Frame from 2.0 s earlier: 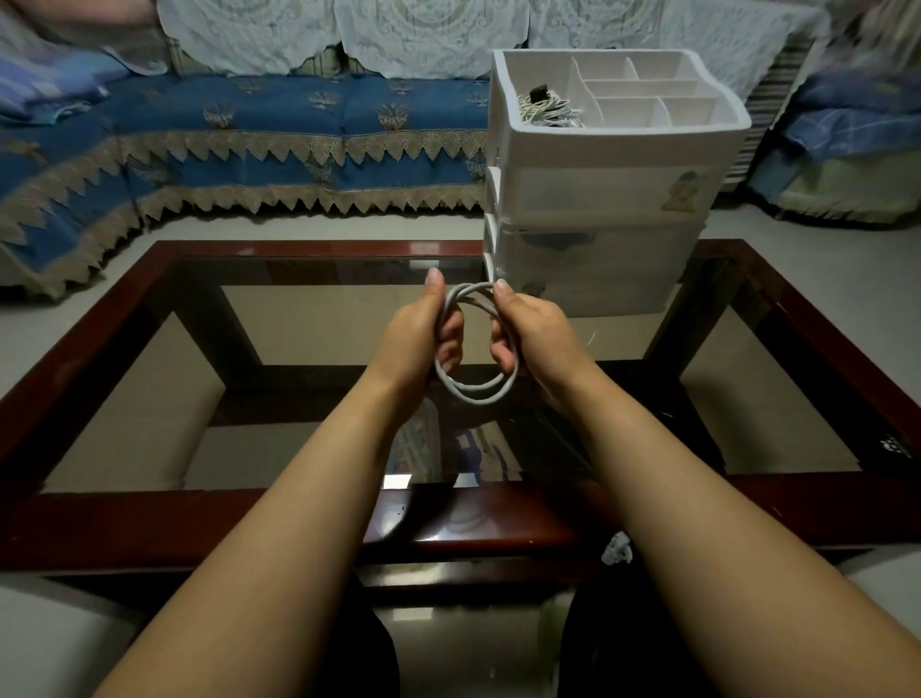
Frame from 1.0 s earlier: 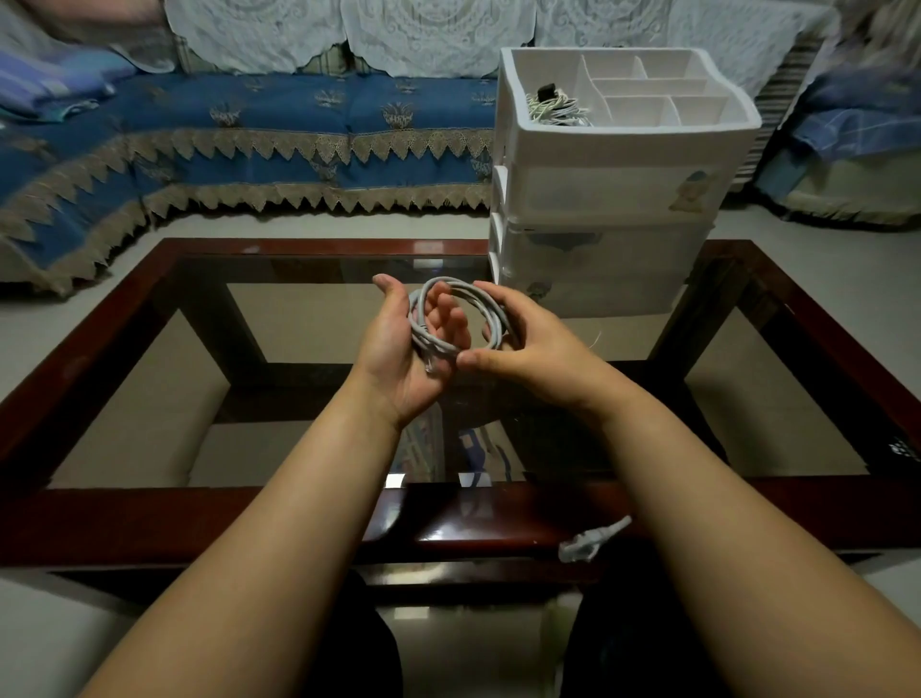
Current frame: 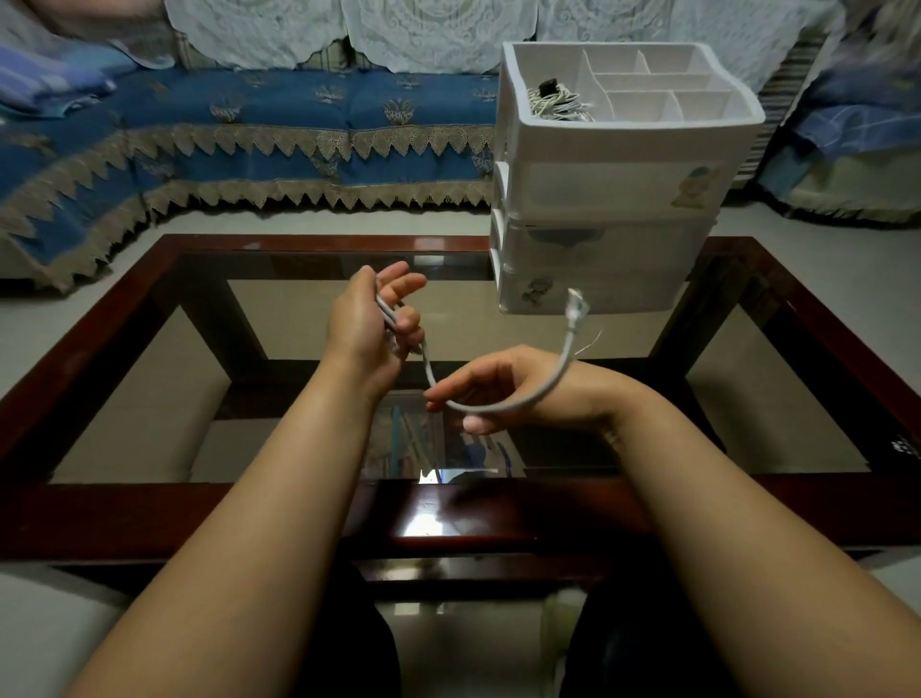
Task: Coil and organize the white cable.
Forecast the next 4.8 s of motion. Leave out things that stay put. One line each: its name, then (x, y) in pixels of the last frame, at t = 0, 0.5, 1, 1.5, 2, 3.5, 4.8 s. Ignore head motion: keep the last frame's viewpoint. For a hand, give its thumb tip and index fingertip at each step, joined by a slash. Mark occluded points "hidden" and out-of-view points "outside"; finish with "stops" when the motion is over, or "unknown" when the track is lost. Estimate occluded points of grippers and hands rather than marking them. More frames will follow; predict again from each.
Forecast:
white cable: (424, 353) (472, 338) (487, 377) (474, 344) (468, 334) (481, 358) (476, 355)
white twist tie: (590, 343) (590, 343) (590, 343) hidden hidden hidden (528, 300)
left hand: (368, 271)/(411, 268) (461, 301)/(492, 341) (491, 302)/(485, 352) (458, 268)/(464, 324) (441, 275)/(447, 319) (457, 303)/(472, 338) (455, 317)/(474, 337)
right hand: (465, 419)/(428, 392) (458, 345)/(453, 343) (477, 310)/(473, 303) (505, 291)/(490, 316) (500, 309)/(487, 336) (539, 303)/(535, 323) (540, 321)/(533, 339)

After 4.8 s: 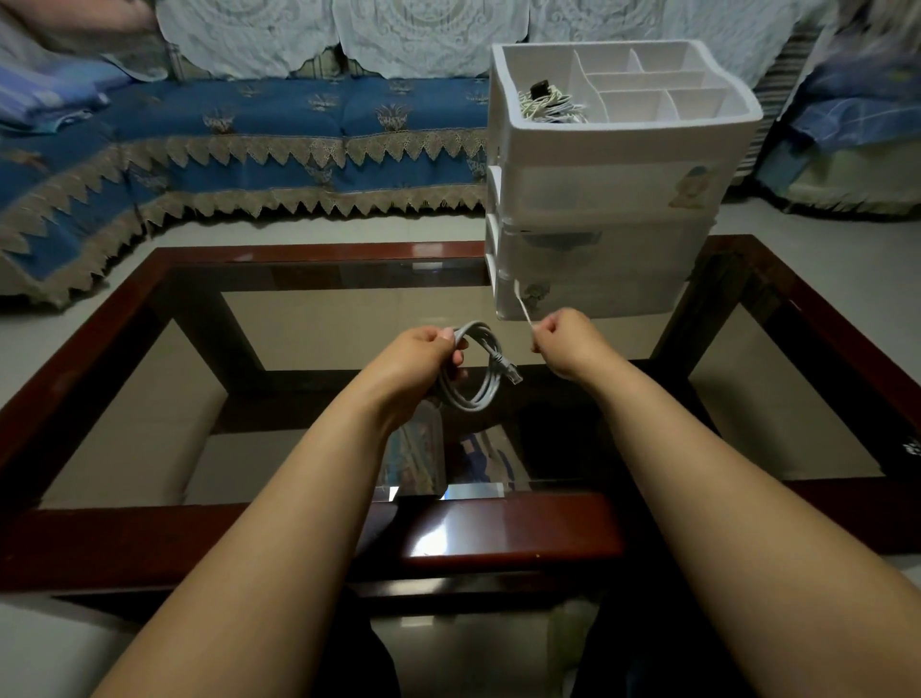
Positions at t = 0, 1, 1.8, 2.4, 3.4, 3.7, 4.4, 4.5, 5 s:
white cable: (472, 367) (480, 397) (487, 383) (500, 376) (510, 389) (522, 339) (466, 338) (480, 330) (458, 313)
white twist tie: (525, 308) (470, 327) (463, 324) (468, 328) (471, 318) (460, 307) (416, 312) (426, 306) (402, 306)
left hand: (450, 328)/(470, 348) (479, 332)/(493, 357) (472, 319)/(487, 328) (478, 330)/(483, 316) (484, 330)/(478, 301) (470, 309)/(452, 287) (424, 305)/(405, 298) (440, 303)/(424, 289) (405, 301)/(392, 290)
right hand: (537, 329)/(531, 347) (476, 355)/(497, 348) (473, 342)/(485, 332) (474, 355)/(484, 328) (493, 334)/(487, 340) (478, 314)/(455, 376) (482, 316)/(492, 308) (523, 304)/(507, 310) (507, 289)/(481, 319)

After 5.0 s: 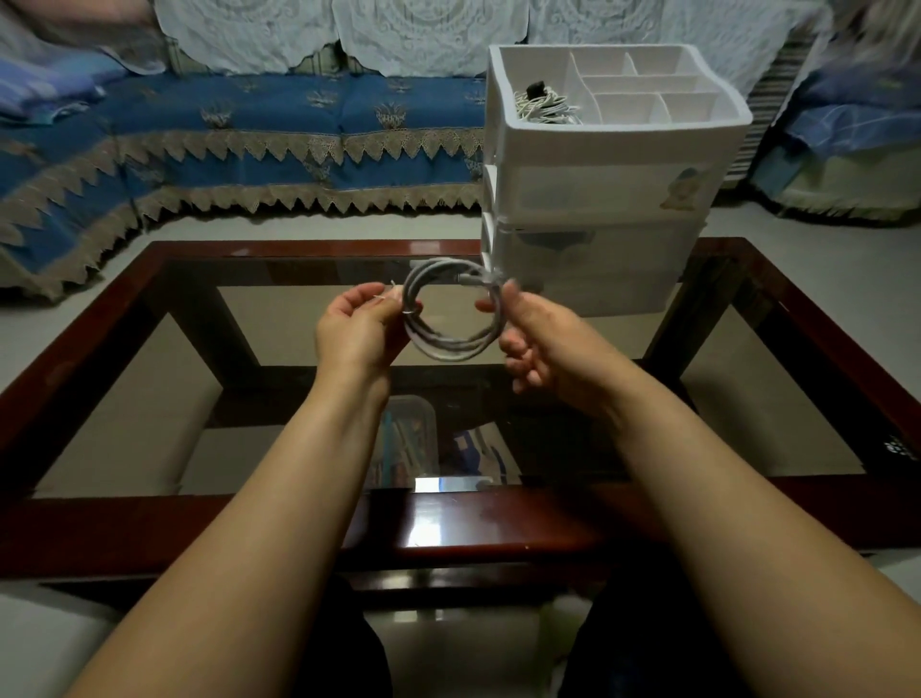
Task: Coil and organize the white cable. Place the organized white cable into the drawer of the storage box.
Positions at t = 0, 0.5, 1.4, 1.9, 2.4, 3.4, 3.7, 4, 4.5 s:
white cable: (452, 308) (479, 312) (508, 332) (525, 332) (506, 282) (492, 264) (515, 248) (599, 235) (625, 267)
white twist tie: (397, 299) (415, 274) hidden hidden hidden hidden hidden hidden hidden
translucent plastic drawer with gray sticker: (583, 291) (583, 291) (583, 291) (583, 291) (584, 291) (591, 309) (588, 334) (593, 346) (593, 346)
left hand: (399, 295)/(387, 284) (429, 279)/(418, 259) (476, 310)/(483, 275) (470, 335)/(485, 332) (479, 312)/(481, 308) (476, 288)/(471, 279) (487, 280)/(481, 269) (564, 292)/(561, 269) (566, 289)/(567, 264)
right hand: (500, 284)/(474, 314) (497, 340)/(507, 354) (477, 385)/(498, 395) (552, 311)/(558, 330) (571, 257)/(562, 288) (577, 283)/(593, 288) (580, 326)/(585, 284) (601, 295)/(602, 301) (607, 297)/(621, 335)

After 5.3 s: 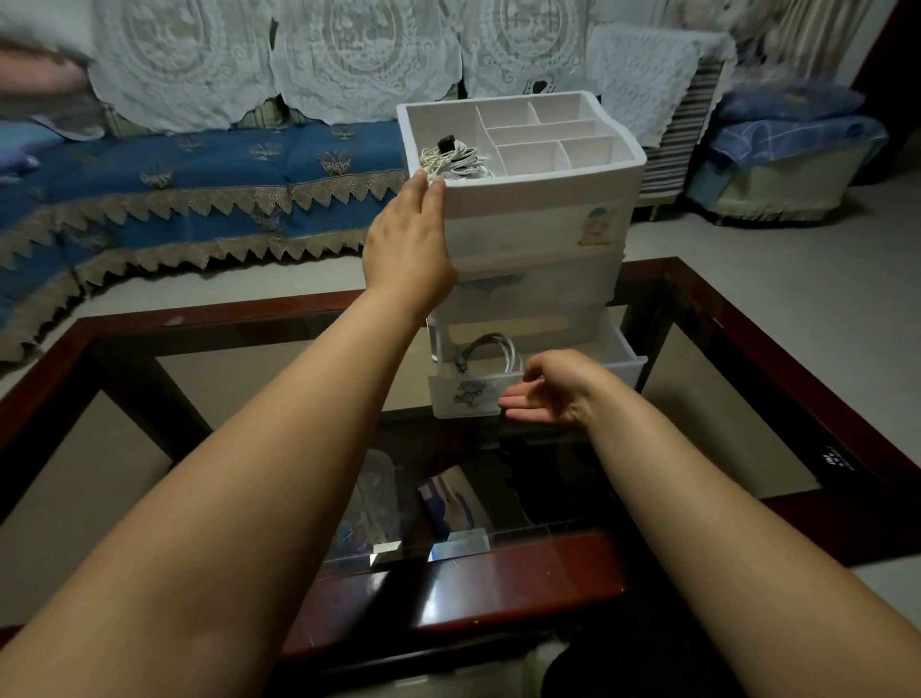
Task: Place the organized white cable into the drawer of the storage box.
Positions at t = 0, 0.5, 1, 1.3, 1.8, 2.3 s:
translucent plastic drawer with gray sticker: (534, 373) (540, 363) (548, 368) (534, 349) (516, 327) (516, 334)
left hand: (435, 249)/(431, 166) (440, 249)/(450, 176) (455, 222)/(432, 177) (426, 202)/(434, 178) (420, 204)/(433, 176) (431, 226)/(424, 162)
right hand: (526, 378)/(511, 385) (533, 357)/(552, 368) (552, 365)/(569, 374) (529, 351)/(543, 353) (517, 343)/(517, 328) (500, 353)/(498, 349)

